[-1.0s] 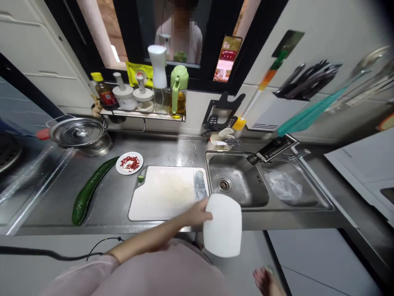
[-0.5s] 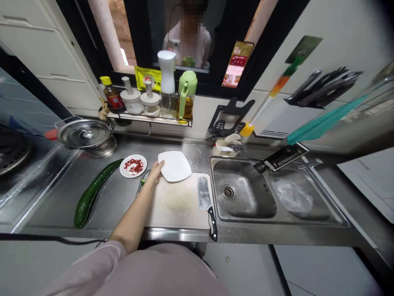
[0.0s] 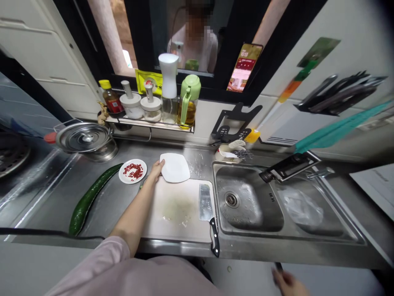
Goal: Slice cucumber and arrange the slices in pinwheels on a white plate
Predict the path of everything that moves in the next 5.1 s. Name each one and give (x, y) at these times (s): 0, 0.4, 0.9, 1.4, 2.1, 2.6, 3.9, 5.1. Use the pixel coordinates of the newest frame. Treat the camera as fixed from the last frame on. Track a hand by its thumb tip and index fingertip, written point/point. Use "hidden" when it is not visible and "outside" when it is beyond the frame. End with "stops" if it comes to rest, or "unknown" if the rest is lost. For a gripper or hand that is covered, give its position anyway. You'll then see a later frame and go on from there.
white square plate: (175, 168) (176, 165) (181, 165) stops
black-handled kitchen knife: (209, 214) (209, 214) (209, 214) (209, 214) (209, 214) (209, 214) (206, 212) (198, 208)
small cucumber end piece: (142, 188) (142, 188) (142, 188) (142, 188) (142, 188) (142, 188) (140, 187) (165, 205)
left hand: (165, 157)/(165, 160) (167, 155)/(167, 158) (174, 155)/(173, 158) (174, 158)/(168, 159) (174, 158)/(168, 158) (188, 193)/(189, 193) (143, 189)/(139, 184) (167, 206)/(165, 203)
right hand: (276, 247)/(277, 253) (201, 170)/(201, 170) (194, 171)/(195, 172) (193, 173)/(195, 174) (194, 173)/(196, 173) (201, 174)/(202, 173) (208, 221)/(213, 215) (202, 218)/(202, 216)

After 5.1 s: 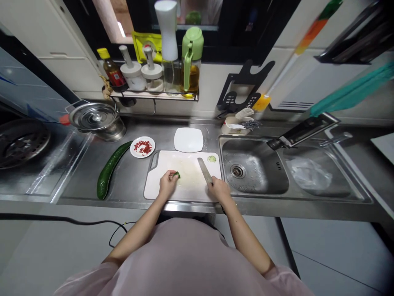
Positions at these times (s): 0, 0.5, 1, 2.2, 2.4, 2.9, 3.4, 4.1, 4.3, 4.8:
black-handled kitchen knife: (207, 176) (188, 176) (180, 182) (179, 178) stops
left hand: (178, 175)/(176, 173) (173, 176)/(175, 175) (173, 176)/(175, 177) (173, 177)/(174, 180) (172, 177)/(174, 180) (172, 177)/(174, 180) (172, 177)/(173, 181) (172, 177)/(173, 181) (172, 177)/(174, 180) (173, 176)/(175, 178)
right hand: (211, 183)/(211, 182) (195, 184)/(194, 185) (189, 189)/(187, 189) (188, 188)/(185, 188) (189, 190)/(186, 189) (188, 188)/(185, 188) (186, 187)/(184, 187) stops

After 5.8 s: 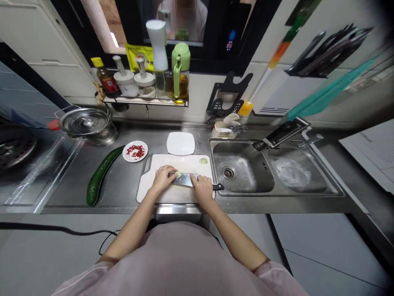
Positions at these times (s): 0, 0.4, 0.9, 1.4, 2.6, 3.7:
black-handled kitchen knife: (188, 181) (189, 180) (192, 180) (191, 178) (173, 182) (170, 180)
thin cucumber slice: (179, 174) (167, 164) (159, 158) stops
left hand: (177, 173)/(177, 172) (165, 163)/(165, 162) (157, 158)/(158, 157) (154, 157)/(155, 155) (165, 179)/(167, 178) (164, 179)/(167, 181)
right hand: (195, 182)/(191, 174) (198, 184)/(195, 176) (199, 186)/(198, 177) (199, 184)/(197, 178) (179, 188)/(179, 188) (179, 190)/(177, 189)

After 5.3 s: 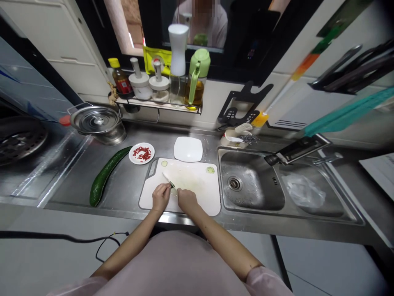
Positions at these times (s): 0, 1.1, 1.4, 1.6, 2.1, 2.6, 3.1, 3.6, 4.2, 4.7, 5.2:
black-handled kitchen knife: hidden (188, 181) (190, 183) (192, 185) (203, 188) (200, 184) (200, 184) (199, 185) (184, 186) (176, 190) (175, 189)
thin cucumber slice: hidden (183, 175) (183, 176) (185, 179) (169, 165) stops
left hand: (169, 186)/(172, 187) (163, 175)/(162, 169) (182, 173)/(182, 170) (184, 177)/(185, 176) (168, 164)/(167, 164) (165, 163)/(166, 161) (165, 163)/(167, 162) (162, 161)/(163, 159) (169, 187)/(170, 185) (170, 186)/(172, 186) (169, 186)/(171, 189)

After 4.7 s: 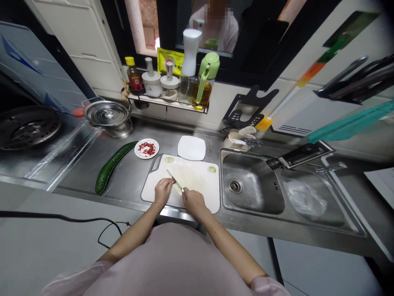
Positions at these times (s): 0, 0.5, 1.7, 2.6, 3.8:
black-handled kitchen knife: (178, 185) (177, 184) (176, 182) (176, 181) (189, 183)
right hand: (185, 192)/(185, 193) (185, 196)/(183, 194) (183, 192)/(181, 191) (184, 190)/(181, 189) (195, 188)/(193, 185)

